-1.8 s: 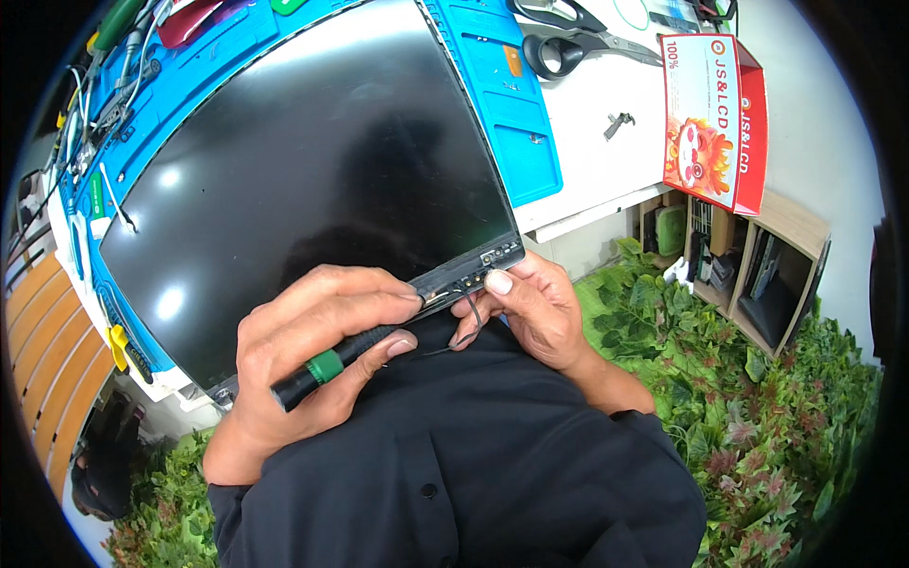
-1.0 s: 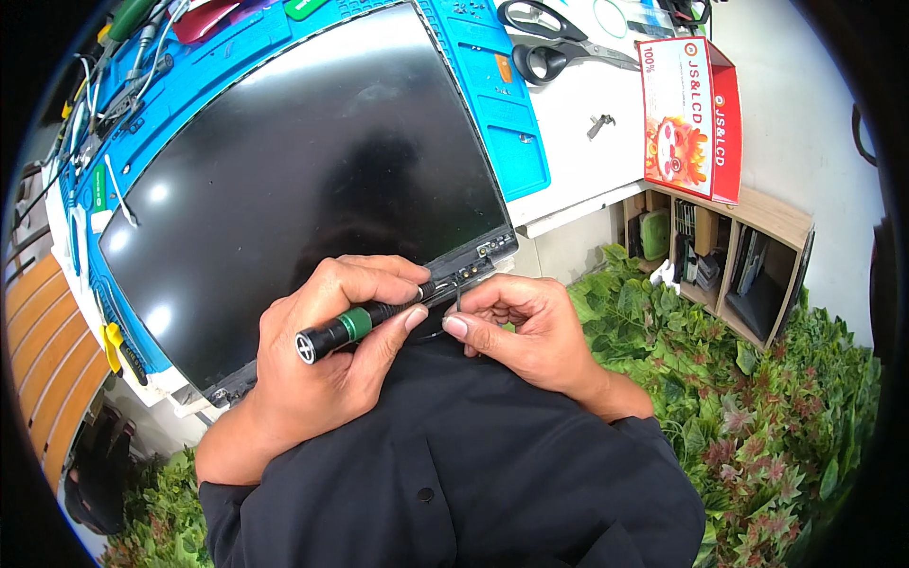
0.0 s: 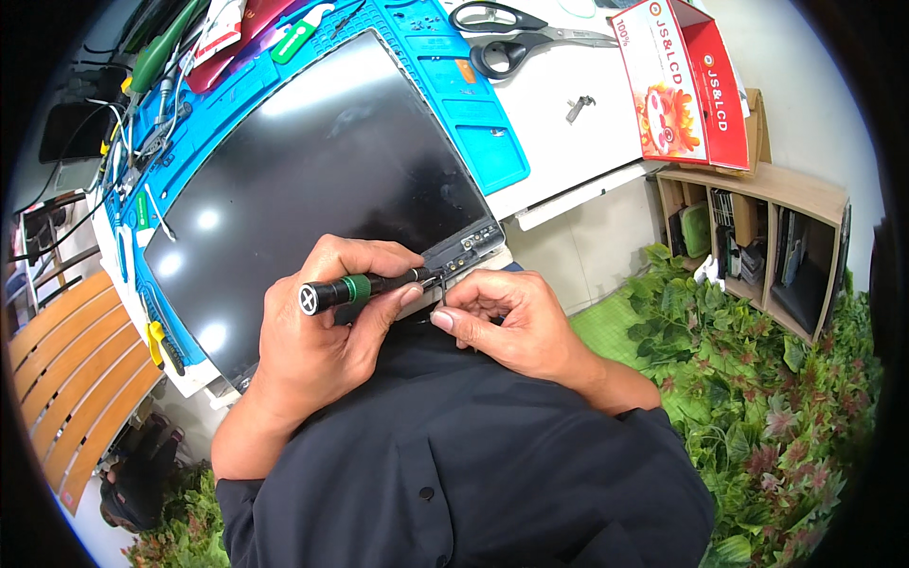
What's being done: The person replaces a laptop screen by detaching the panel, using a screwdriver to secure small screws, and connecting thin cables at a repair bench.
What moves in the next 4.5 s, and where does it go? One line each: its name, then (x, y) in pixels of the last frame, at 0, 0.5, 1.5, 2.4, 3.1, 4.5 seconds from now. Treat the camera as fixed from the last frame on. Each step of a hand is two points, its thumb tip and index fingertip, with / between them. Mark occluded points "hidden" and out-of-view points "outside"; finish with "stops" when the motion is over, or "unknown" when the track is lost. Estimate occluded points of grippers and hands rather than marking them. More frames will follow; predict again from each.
black and green screwdriver: (364, 288) (388, 306) (401, 297) (388, 308) (361, 328) (436, 240)
left hand: (406, 289)/(394, 269) (420, 303)/(420, 282) (430, 298)/(435, 282) (435, 306)/(423, 292) (411, 312)/(414, 296) (437, 279)/(450, 262)
right hand: (439, 320)/(448, 322) (440, 316)/(445, 320) (476, 243)/(442, 268) (475, 243)/(434, 266) (477, 243)/(436, 268) (462, 243)/(427, 260)

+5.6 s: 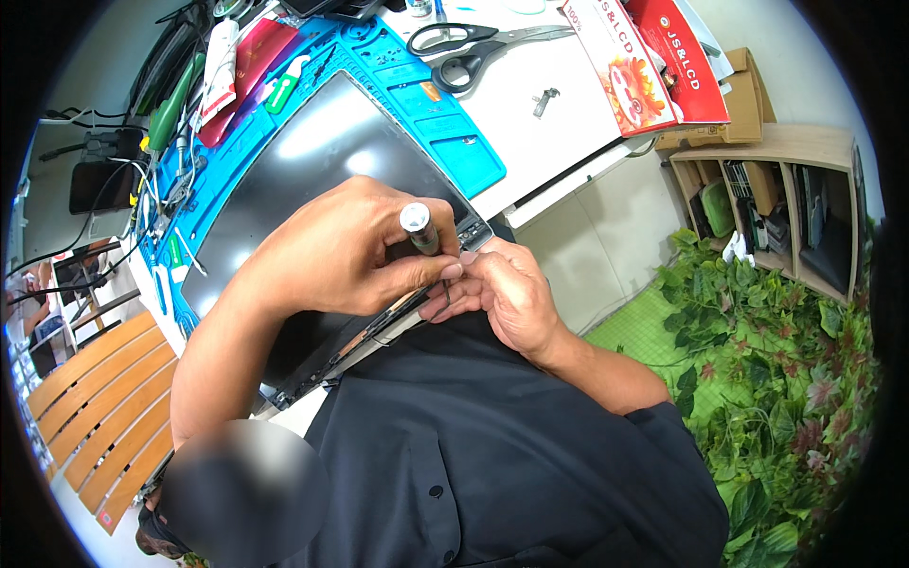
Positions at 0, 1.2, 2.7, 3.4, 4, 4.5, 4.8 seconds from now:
black and green screwdriver: (422, 230) (378, 266) (383, 264) (380, 275) stops
right hand: (474, 255)/(442, 267) (476, 248)/(433, 260) (485, 237)/(433, 262) (466, 259)/(432, 267) (443, 264)/(426, 273) stops

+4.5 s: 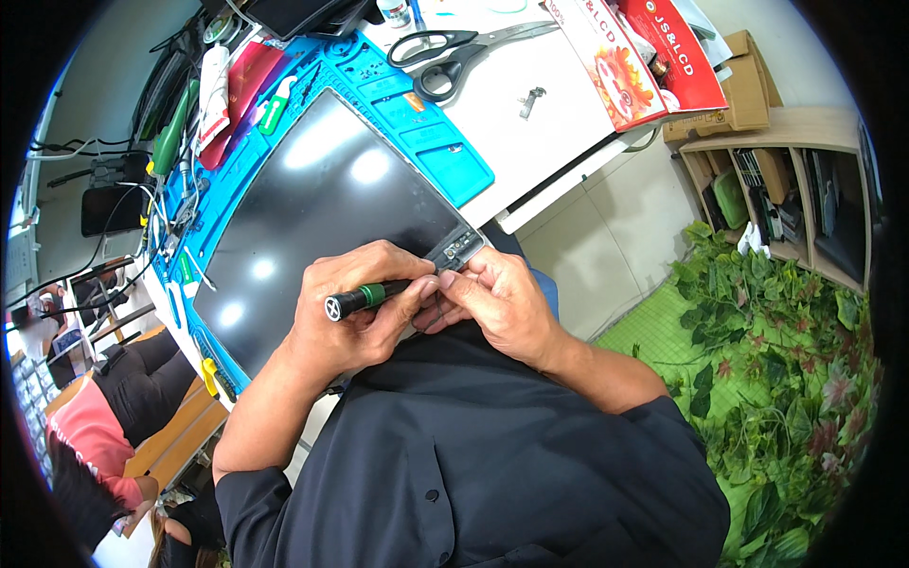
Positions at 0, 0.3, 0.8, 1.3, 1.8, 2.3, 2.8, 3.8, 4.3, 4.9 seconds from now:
black and green screwdriver: (374, 295) (374, 291) (375, 290) (376, 285) (383, 284) (357, 330) (206, 366) (227, 372) stops
left hand: (427, 281)/(426, 273) (428, 280)/(427, 272) (431, 278)/(427, 269) (430, 275)/(426, 269) (433, 278)/(431, 270) (419, 338)/(403, 312) (237, 376)/(213, 363) (204, 231)/(196, 219) (203, 228)/(198, 228) (197, 223)/(197, 224)
right hand: (442, 268)/(422, 280) (440, 269)/(422, 278) (441, 272)/(428, 276) (440, 270)/(424, 274) (443, 267)/(425, 276) (473, 253)/(456, 257) (504, 233)/(485, 247) (585, 228)/(584, 251) (559, 215)/(550, 237) (188, 219)/(189, 197)

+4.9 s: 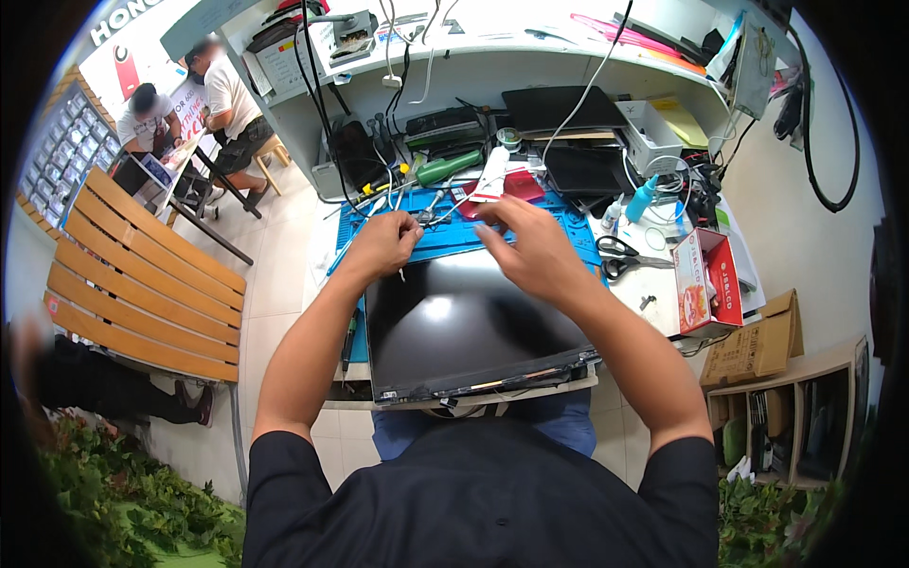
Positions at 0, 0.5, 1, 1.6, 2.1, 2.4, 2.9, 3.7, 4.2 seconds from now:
small metal laptop hinge: (430, 226) (430, 226) (430, 226) (444, 199) (444, 225) (496, 284) (566, 387) (591, 371) (591, 371)
left hand: (420, 232)/(412, 233) (410, 234)/(402, 235) (402, 229)/(396, 234) (404, 230)/(398, 235) (426, 228)/(433, 232) (487, 282)/(485, 282) (555, 382)/(545, 388) (527, 374)/(523, 376) (527, 370)/(524, 369)
right hand: (481, 228)/(483, 219) (428, 216)/(432, 220) (434, 216)/(437, 215) (437, 205)/(432, 201) (459, 230)/(454, 224) (515, 285)/(504, 268) (568, 399)/(585, 382) (601, 386)/(596, 365) (602, 388)/(596, 366)

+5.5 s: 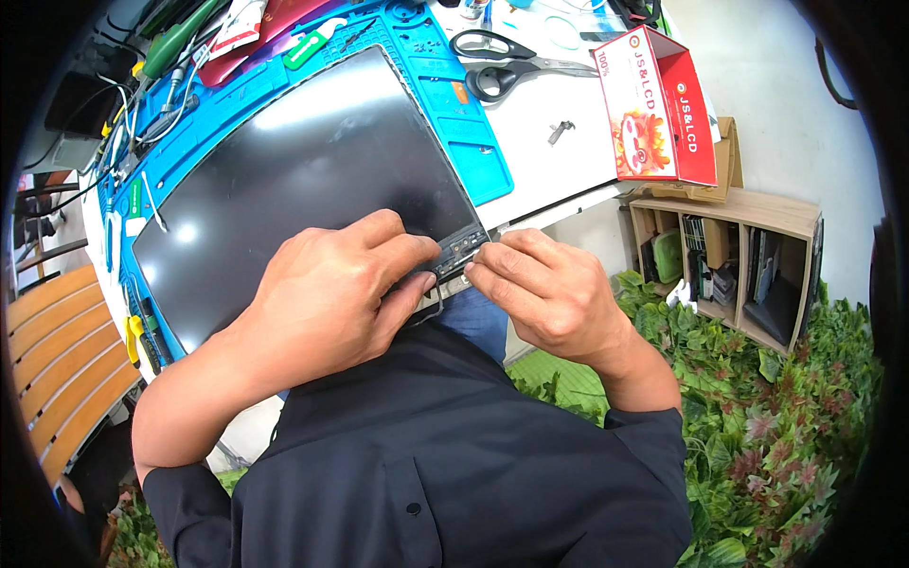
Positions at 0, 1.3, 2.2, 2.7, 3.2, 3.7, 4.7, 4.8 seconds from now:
left hand: (409, 282)/(427, 258) (422, 278)/(437, 260) (443, 274)/(446, 258) (444, 266)/(442, 258) (443, 265)/(438, 255) (443, 265)/(440, 254) (450, 237)/(427, 226) (451, 238)/(428, 227)
right hand: (501, 295)/(484, 265) (497, 300)/(483, 270) (494, 294)/(483, 269) (502, 243)/(505, 237) (475, 232)/(465, 260) (474, 245)/(460, 263) (463, 249)/(463, 264) (462, 248)/(462, 263)

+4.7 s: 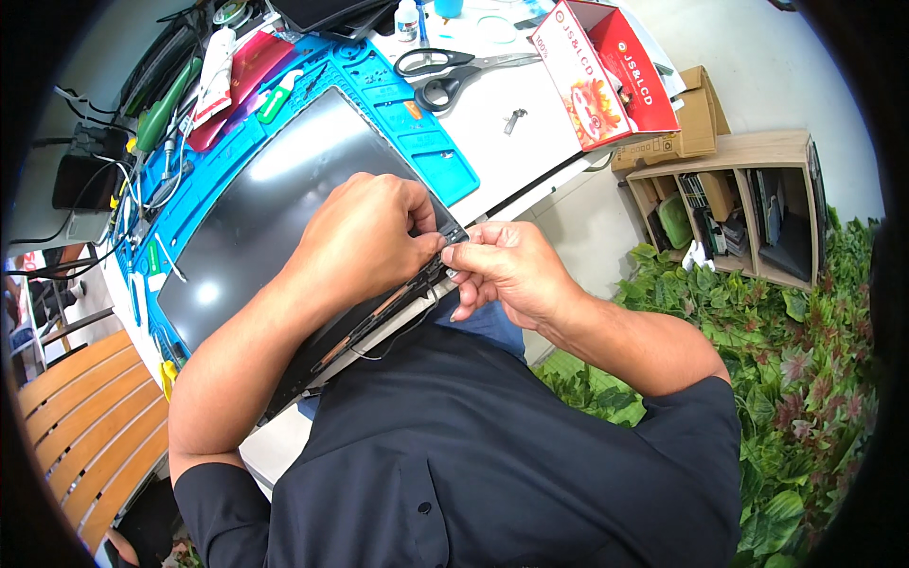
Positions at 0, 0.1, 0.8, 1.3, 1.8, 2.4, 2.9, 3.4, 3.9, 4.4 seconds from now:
left hand: (433, 240)/(411, 235) (434, 241)/(412, 235) (396, 295)/(425, 274) (401, 284)/(423, 267) (382, 241)/(401, 224) (382, 317)/(393, 282) (426, 313)/(419, 281) (424, 311)/(420, 283) (404, 283)/(424, 257) (407, 285)/(430, 257)

